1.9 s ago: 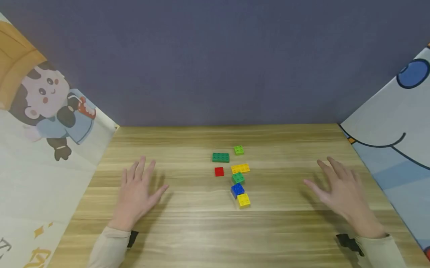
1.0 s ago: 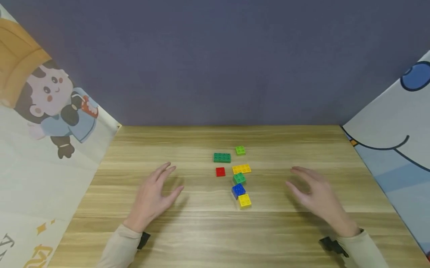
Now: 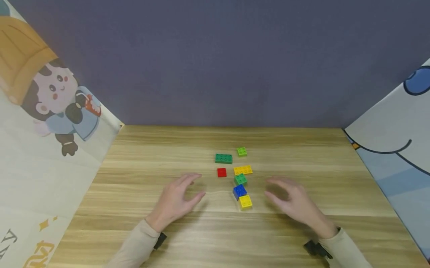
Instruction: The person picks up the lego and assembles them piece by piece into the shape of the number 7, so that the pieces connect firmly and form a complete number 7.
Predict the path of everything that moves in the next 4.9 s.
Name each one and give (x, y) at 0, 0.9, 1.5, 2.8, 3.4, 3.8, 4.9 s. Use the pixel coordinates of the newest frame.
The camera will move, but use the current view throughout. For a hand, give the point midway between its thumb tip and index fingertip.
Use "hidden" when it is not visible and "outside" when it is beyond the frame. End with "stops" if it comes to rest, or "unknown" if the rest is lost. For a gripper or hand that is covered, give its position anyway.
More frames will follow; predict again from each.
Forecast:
yellow square lego brick: (246, 203) (246, 203) (246, 203) (245, 201) (246, 203) (250, 201) (254, 192)
left hand: (204, 186) (221, 189) (227, 190) (240, 193) (242, 195) stops
right hand: (270, 189) (256, 196) (253, 201) (249, 203) (250, 205) (253, 204) (260, 193)

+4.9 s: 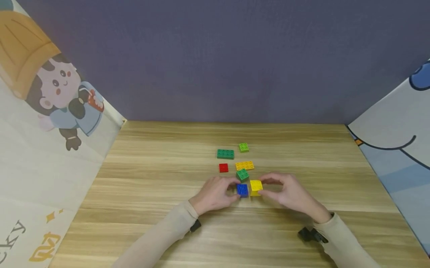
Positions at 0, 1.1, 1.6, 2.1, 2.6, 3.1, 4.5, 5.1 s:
yellow square lego brick: (256, 188) (249, 185) (246, 186) stops
left hand: (243, 192) (243, 192) (243, 193) (243, 193) (243, 194) (244, 195) (242, 194) (242, 178)
right hand: (261, 189) (253, 186) (250, 188) (248, 189) stops

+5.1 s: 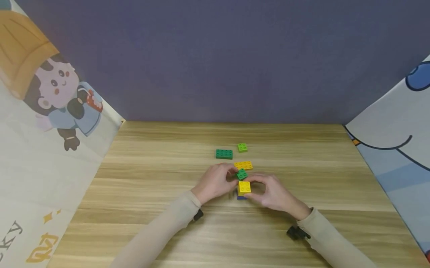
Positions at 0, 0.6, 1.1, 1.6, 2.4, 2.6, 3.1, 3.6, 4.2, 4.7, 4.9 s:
green square lego brick: (242, 175) (241, 175) (239, 174) (238, 172) (242, 173) (243, 175) (246, 181) stops
left hand: (240, 178) (242, 176) (241, 176) (240, 172) (244, 174) (245, 176) (248, 182) (248, 186) stops

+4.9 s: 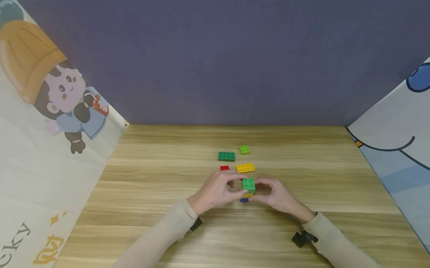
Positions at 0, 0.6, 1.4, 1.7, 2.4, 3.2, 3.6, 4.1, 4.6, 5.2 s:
long yellow lego plate: (246, 168) (246, 168) (246, 168) (246, 168) (246, 168) (243, 171) (242, 171) (240, 169) (237, 171) (236, 179)
left hand: (250, 188) (249, 188) (246, 192) (240, 186) (245, 170) (246, 171) (245, 170) (242, 170) (238, 172) (238, 179)

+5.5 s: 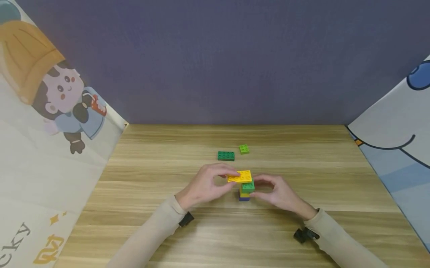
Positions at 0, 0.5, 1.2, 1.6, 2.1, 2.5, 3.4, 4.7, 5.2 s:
left hand: (240, 182) (242, 187) (244, 188) (245, 189) (245, 189) (246, 188) (248, 182) (229, 171) (228, 172)
right hand: (251, 190) (251, 190) (251, 190) (251, 190) (257, 184) (254, 185) (257, 180) (252, 189) (253, 189)

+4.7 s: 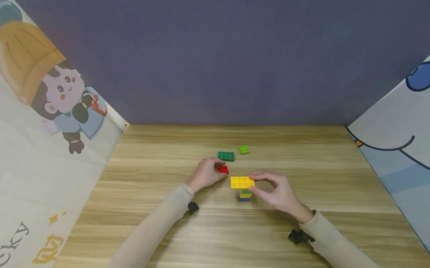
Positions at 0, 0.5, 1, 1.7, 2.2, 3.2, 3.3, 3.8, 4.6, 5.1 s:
red square lego plate: (224, 170) (224, 170) (223, 171) (223, 176) (224, 179) stops
left hand: (228, 170) (228, 171) (229, 173) (229, 180) (230, 182) (235, 185) stops
right hand: (252, 187) (252, 187) (253, 187) (252, 187) (253, 187) (253, 187) (253, 187) (253, 186) (247, 161) (238, 157)

